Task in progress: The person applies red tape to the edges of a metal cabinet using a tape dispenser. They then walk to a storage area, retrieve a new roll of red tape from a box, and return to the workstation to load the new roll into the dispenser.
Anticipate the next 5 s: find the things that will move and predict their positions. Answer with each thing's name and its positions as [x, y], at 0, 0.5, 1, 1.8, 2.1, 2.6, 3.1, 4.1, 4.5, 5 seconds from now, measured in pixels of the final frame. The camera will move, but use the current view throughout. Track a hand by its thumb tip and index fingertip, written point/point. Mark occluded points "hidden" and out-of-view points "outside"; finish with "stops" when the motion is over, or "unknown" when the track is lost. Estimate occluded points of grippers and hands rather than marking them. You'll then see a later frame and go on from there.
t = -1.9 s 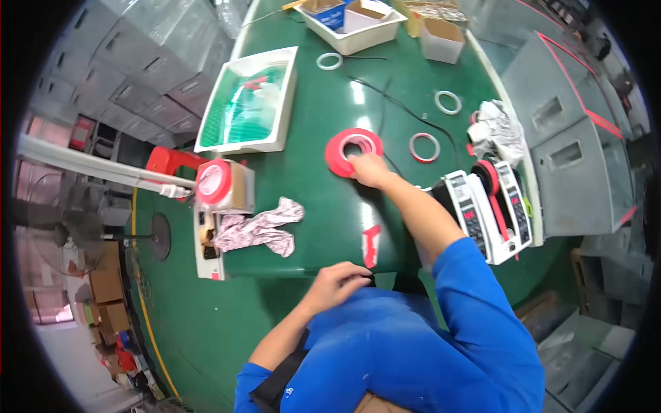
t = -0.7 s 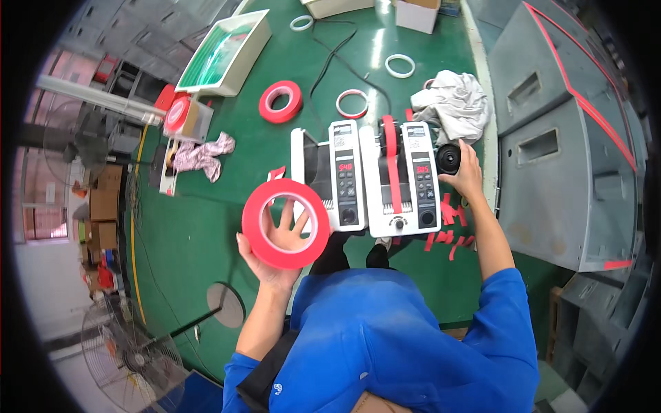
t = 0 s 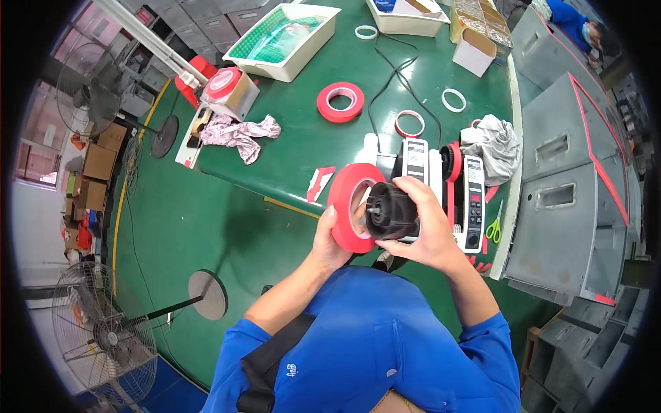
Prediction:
red tape roll: [356, 208] [314, 211] [298, 213] [316, 215] [325, 216] [331, 217] [284, 236] [249, 280] [249, 316] [261, 264]
black plastic tape spool hub: [391, 212] [328, 212] [308, 209] [323, 214] [328, 216] [323, 218] [278, 240] [250, 282] [251, 317] [261, 270]
left hand: [331, 206]/[363, 178] [287, 215]/[325, 189] [263, 214]/[297, 184] [303, 229]/[306, 188] [322, 226]/[310, 188] [297, 216]/[294, 190] [247, 230]/[263, 217] [231, 295]/[229, 283] [236, 331]/[231, 319] [229, 277]/[233, 257]
right hand: [382, 240]/[400, 180] [330, 244]/[332, 181] [312, 243]/[334, 172] [333, 199]/[322, 168] [339, 199]/[332, 170] [336, 197]/[315, 185] [293, 211]/[267, 218] [248, 258]/[242, 260] [239, 303]/[234, 302] [283, 273]/[267, 238]

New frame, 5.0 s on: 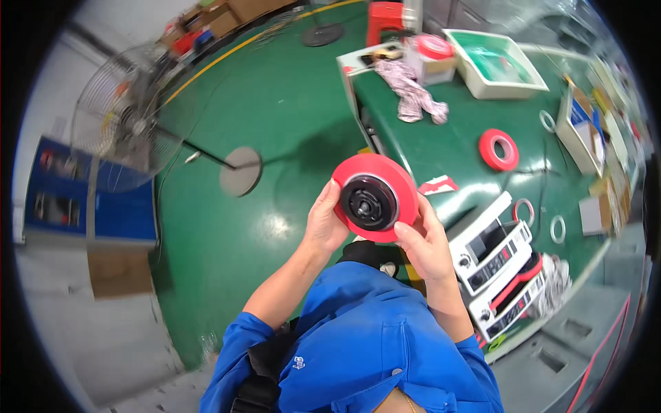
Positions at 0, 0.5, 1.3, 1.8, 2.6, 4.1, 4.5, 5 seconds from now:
red tape roll: [374, 198] [404, 187] [425, 189] [426, 202] [430, 227] [424, 216] [421, 208] [421, 203]
black plastic tape spool hub: [369, 202] [396, 189] [417, 190] [419, 204] [426, 219] [421, 214] [417, 206] [418, 201]
left hand: [331, 180]/[349, 170] [378, 147]/[400, 156] [400, 159]/[425, 168] [407, 159]/[425, 179] [419, 196]/[436, 202] [405, 176]/[422, 170] [402, 170]/[419, 167] [401, 167]/[418, 164]
right hand: [396, 224]/[400, 186] [405, 227]/[427, 200] [414, 224]/[437, 214] [431, 237]/[453, 227] [436, 260]/[451, 250] [440, 259]/[447, 256] [436, 255]/[444, 246] [439, 247]/[446, 242]

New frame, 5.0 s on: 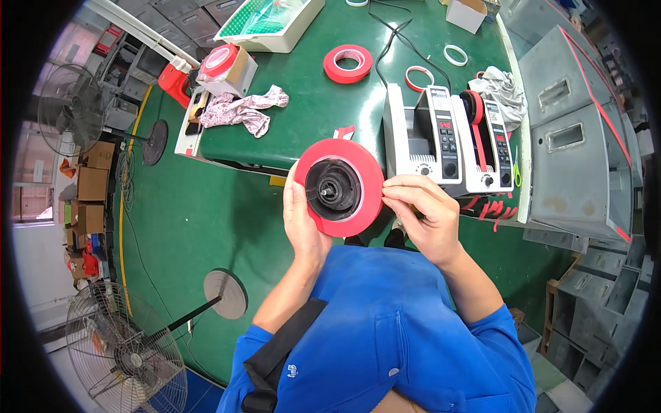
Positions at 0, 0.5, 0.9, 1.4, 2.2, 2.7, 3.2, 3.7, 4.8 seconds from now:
red tape roll: [338, 187] [341, 180] [344, 173] [389, 173] [391, 103] [394, 97] [399, 87] [401, 88] [411, 89]
black plastic tape spool hub: [334, 189] [336, 182] [340, 176] [378, 179] [399, 100] [400, 97] [403, 87] [404, 89] [410, 91]
left hand: [292, 182]/[301, 160] [292, 178]/[298, 155] [297, 172]/[302, 151] [340, 142]/[352, 122] [372, 87]/[377, 76] [375, 82]/[389, 73] [382, 60]/[399, 66] [384, 66]/[397, 66] [401, 73]/[410, 74]
right hand: [390, 200]/[390, 191] [393, 188]/[393, 178] [395, 184]/[401, 172] [537, 112]/[541, 86] [407, 139]/[427, 100] [402, 131]/[424, 97] [405, 119]/[427, 102] [408, 121]/[426, 105] [414, 114]/[424, 112]

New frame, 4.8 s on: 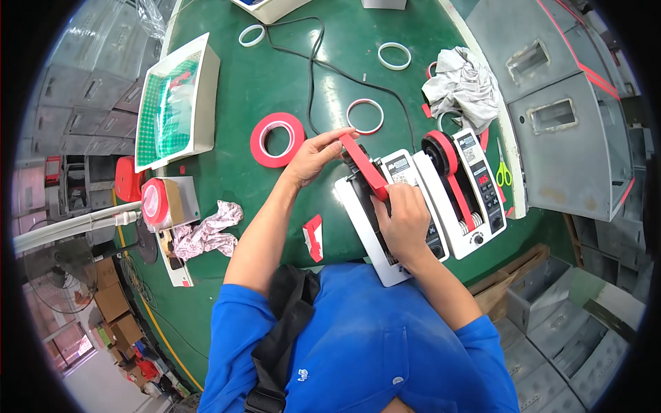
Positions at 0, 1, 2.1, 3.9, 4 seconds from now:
red tape roll: [362, 163] [367, 170] [367, 172] stops
black plastic tape spool hub: [362, 166] [365, 172] [365, 175] stops
left hand: [342, 142]/[352, 130] [347, 149]/[356, 137] [345, 147]/[357, 140] [385, 216]/[384, 213] [386, 218]/[385, 214]
right hand: [377, 199]/[387, 197] [380, 206]/[388, 201] [382, 205]/[390, 205] [395, 201]/[379, 169] [392, 199]/[374, 167]

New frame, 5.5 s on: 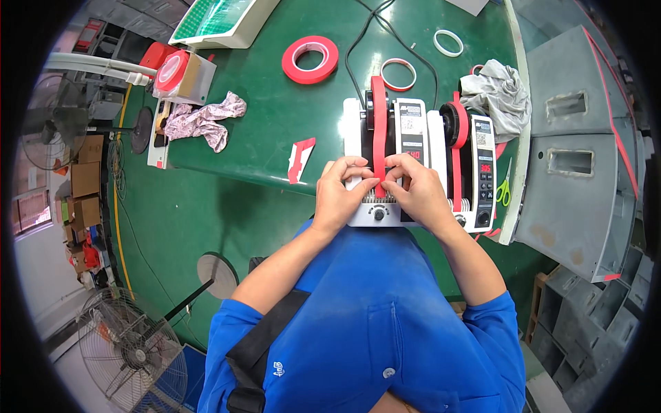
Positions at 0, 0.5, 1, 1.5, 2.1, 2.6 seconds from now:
left hand: [374, 181]/[364, 163] [375, 186]/[368, 164] [374, 186]/[370, 166] [374, 185]/[371, 168] [371, 196]/[371, 178] [381, 198]/[383, 182]
right hand: [387, 184]/[389, 165] [388, 187]/[387, 168] [389, 192]/[389, 168] [392, 204]/[387, 174] [397, 212]/[380, 179] [418, 202]/[422, 168]

